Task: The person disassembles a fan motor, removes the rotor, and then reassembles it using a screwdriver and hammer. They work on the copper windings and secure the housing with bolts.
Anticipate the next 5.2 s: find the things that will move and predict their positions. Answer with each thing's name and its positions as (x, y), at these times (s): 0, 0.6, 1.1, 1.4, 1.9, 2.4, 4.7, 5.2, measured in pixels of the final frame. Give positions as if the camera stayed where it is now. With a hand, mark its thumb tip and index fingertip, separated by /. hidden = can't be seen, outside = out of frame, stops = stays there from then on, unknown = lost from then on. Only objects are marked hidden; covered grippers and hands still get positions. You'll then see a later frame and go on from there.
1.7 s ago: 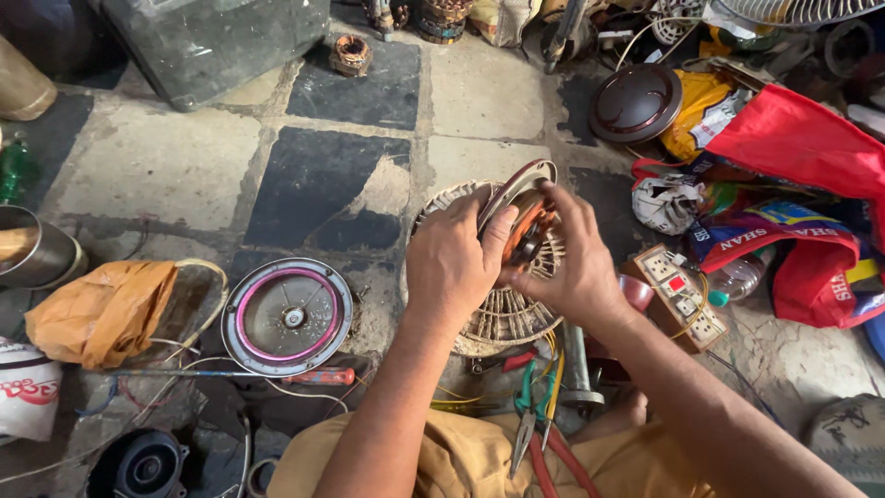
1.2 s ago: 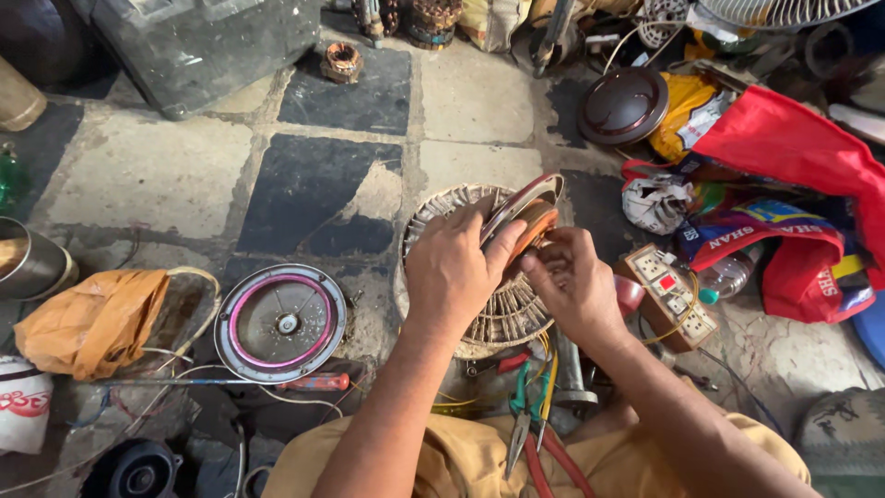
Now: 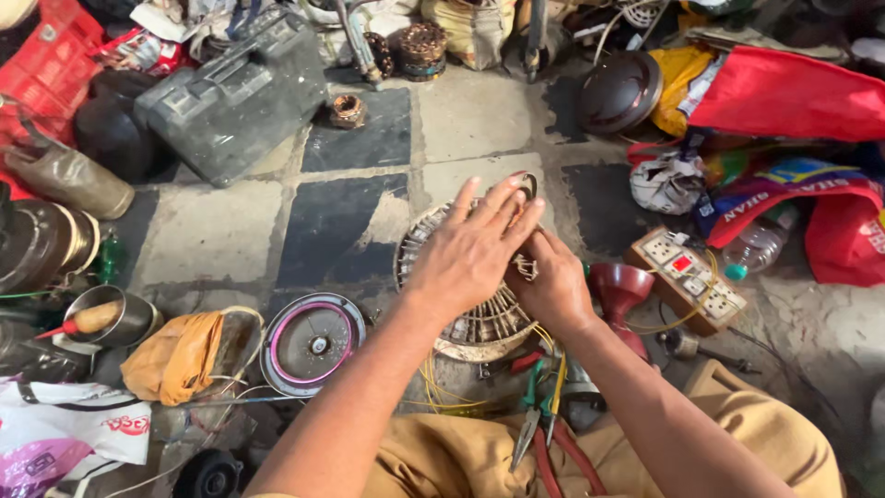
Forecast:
red fan motor housing with copper stator: (517, 232) (512, 241) (524, 244) (538, 250) (533, 245) (533, 242) hidden (552, 224)
left hand: (506, 244)/(535, 197) (537, 201)/(524, 197) (530, 208)/(517, 200) (545, 207)/(529, 209) (545, 201)/(532, 202) (550, 201)/(535, 193) (582, 220)/(574, 215) (563, 198)/(543, 206)
right hand: (506, 266)/(513, 234) (508, 255)/(514, 225) (518, 245)/(527, 228) (529, 256)/(542, 227) (522, 236)/(527, 219) (525, 241)/(539, 212) (548, 206)/(532, 226) (526, 232)/(535, 202)

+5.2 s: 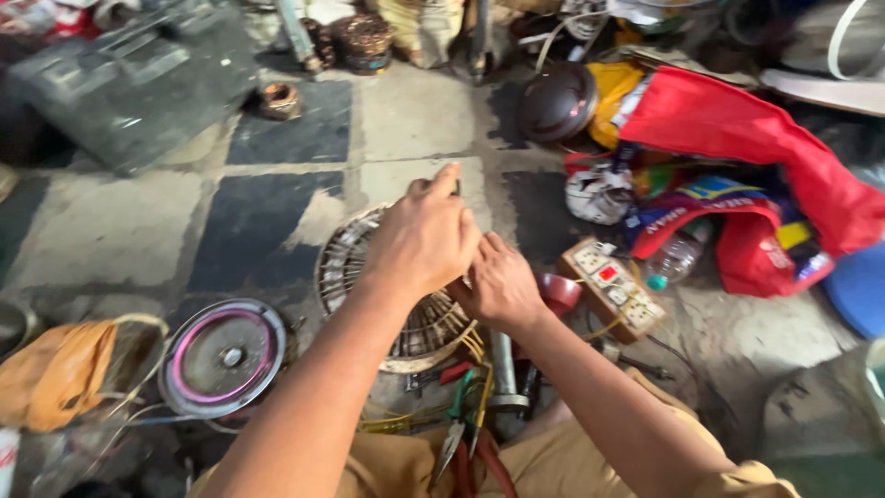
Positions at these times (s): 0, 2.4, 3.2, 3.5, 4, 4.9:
red fan motor housing with copper stator: (451, 249) (378, 242) (373, 253) stops
dark cloth rag: hidden hidden outside (141, 456) (156, 484) (263, 422)
left hand: (473, 217)/(454, 224) (172, 393)/(163, 403) (77, 479)/(67, 473) outside/(61, 495) outside/(115, 479) (234, 380)/(207, 362)
right hand: (424, 256)/(436, 222) (398, 253)/(406, 233) outside/(90, 481) outside (80, 460)/(122, 440) (179, 474)/(178, 435)

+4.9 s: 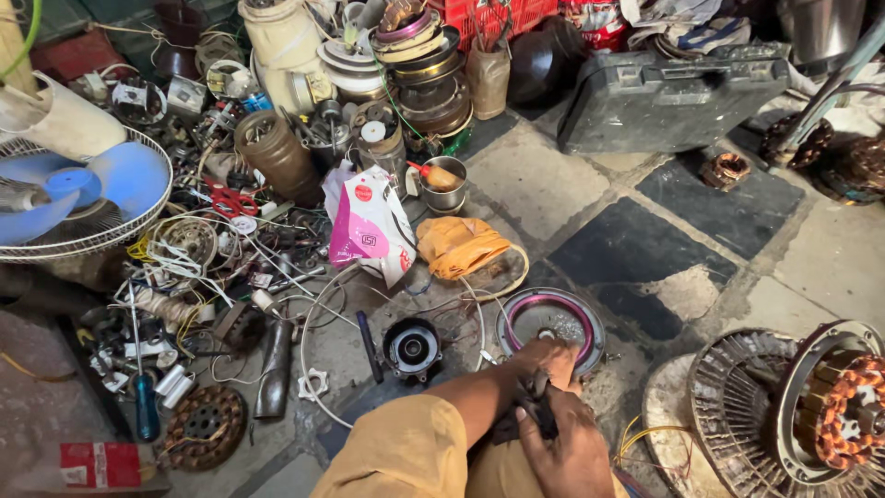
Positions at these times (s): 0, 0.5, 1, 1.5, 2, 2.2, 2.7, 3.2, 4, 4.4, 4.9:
red fan motor housing with copper stator: (834, 408) (834, 408) (834, 408) (834, 408) (834, 408) (834, 408) (857, 435) (819, 416) (817, 413) (824, 409) (829, 412)
round metal motor cover with pink ring: (550, 332) (517, 272) (452, 225) (449, 236) stops
dark cloth rag: (528, 408) (503, 401) (506, 393) (569, 375) (541, 397) stops
left hand: (591, 383)/(578, 347) (536, 300)/(538, 282) (484, 237)/(480, 222) (557, 308)/(553, 304) (639, 389)/(656, 340) (762, 422)/(834, 421) (839, 414)/outside (788, 384)/(779, 358) (767, 353)/(761, 355) (837, 459)/(815, 398) (825, 457)/(795, 383)
right hand: (522, 414)/(542, 387) (519, 414)/(549, 382) (547, 392)/(566, 373) (564, 361)/(559, 356) outside outside outside outside outside outside outside

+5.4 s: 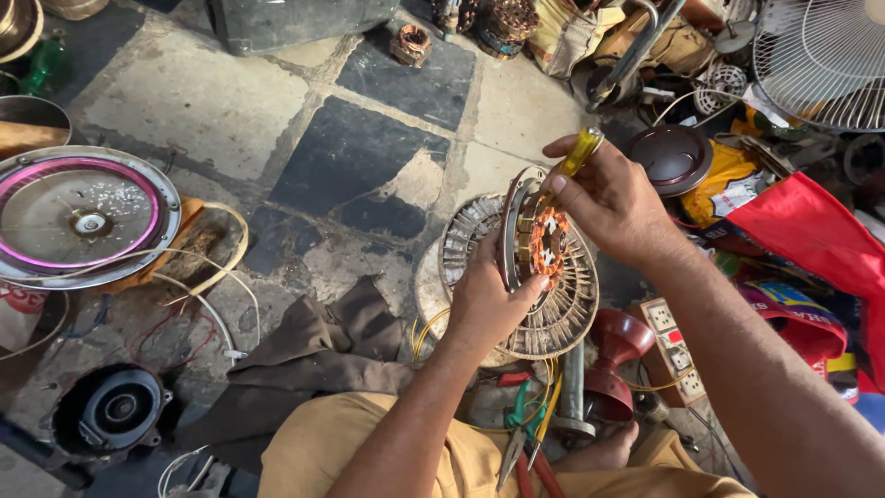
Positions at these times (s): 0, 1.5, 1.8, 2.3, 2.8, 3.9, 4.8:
red fan motor housing with copper stator: (534, 235) (535, 238) (530, 233) (532, 235) (530, 245) (554, 254) (522, 265)
yellow-handled screwdriver: (577, 156) (601, 308) (567, 239) (582, 241) (500, 432) (541, 410) (529, 435)
left hand: (542, 281)/(505, 228) (542, 280)/(510, 227) (538, 282)/(510, 225) (542, 280)/(511, 229) (532, 277)/(493, 224) (537, 270)/(579, 253) (573, 206)/(553, 205)
right hand: (555, 183)/(553, 156) (577, 284)/(581, 273) (528, 250)/(548, 242) (556, 247)/(555, 243) (503, 440)/(496, 415) (506, 424)/(517, 409) (506, 432)/(505, 409)

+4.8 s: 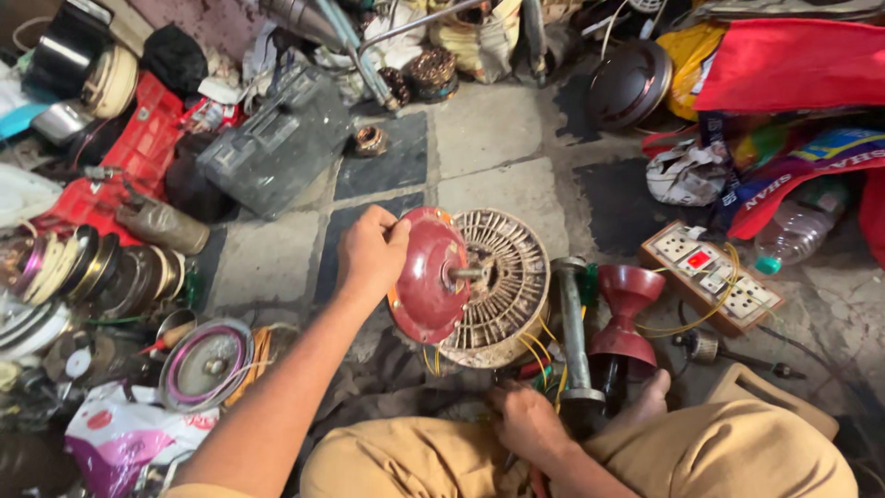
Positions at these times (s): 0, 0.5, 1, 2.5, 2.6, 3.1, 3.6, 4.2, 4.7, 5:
red fan motor housing with copper stator: (429, 275) (433, 273) (434, 271) (410, 272) (414, 271) (413, 263) (411, 257) (405, 257) (418, 252) (409, 253)
flanged metal rod hammer: (574, 329) (571, 323) (579, 317) (540, 286) (608, 255) (653, 221) (698, 196) (661, 233) (601, 293) (556, 340)
left hand: (407, 222)/(396, 228) (424, 246)/(409, 216) (437, 245)/(416, 213) (406, 241)/(395, 219) (403, 239)/(392, 216) (400, 234)/(389, 211) (398, 229)/(388, 206) (391, 232)/(380, 211) (416, 224)/(382, 195) (407, 221)/(368, 190)
right hand: (494, 415)/(488, 395) (558, 345)/(569, 313) (556, 320)/(564, 315) (539, 330)/(542, 309) (569, 306)/(575, 291) (586, 279)/(587, 271) (610, 254)/(613, 246) (549, 268)/(567, 250) (582, 302)/(585, 262) (550, 291)/(558, 290)

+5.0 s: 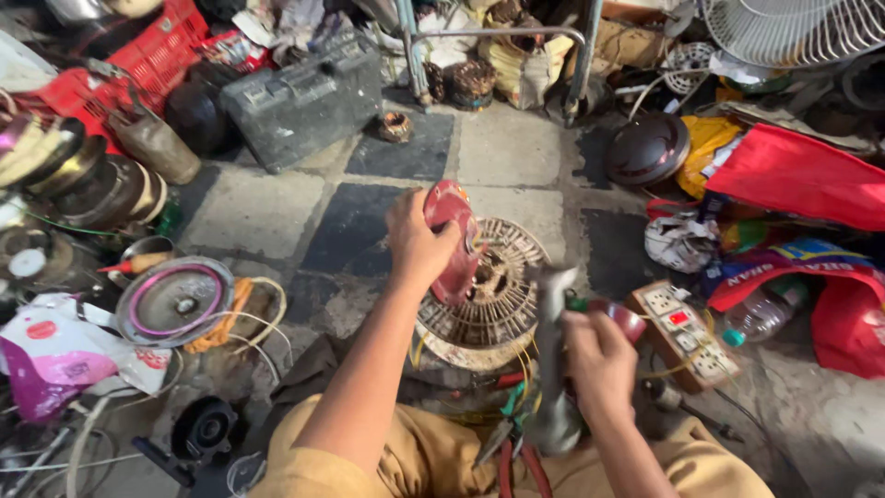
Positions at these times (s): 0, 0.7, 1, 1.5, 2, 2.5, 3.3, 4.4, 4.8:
red fan motor housing with copper stator: (452, 242) (444, 243) (442, 243) (435, 247) (431, 245) (438, 241) (437, 237) stops
flanged metal rod hammer: (553, 357) (536, 363) (633, 429) (546, 405) (550, 316) (548, 304) (528, 304) (708, 264) (644, 255)
left hand: (459, 212)/(432, 172) (449, 219)/(426, 185) (447, 215)/(423, 180) (435, 216)/(411, 186) (423, 214)/(405, 195) (434, 214)/(415, 190) (423, 210)/(409, 188) stops
right hand: (572, 310)/(576, 311) (510, 360)/(520, 364) (617, 425)/(589, 345) (515, 426)/(526, 425) (517, 339)/(527, 335) (523, 330)/(536, 331) (534, 342)/(542, 335) (627, 276)/(630, 278) (587, 279)/(599, 278)

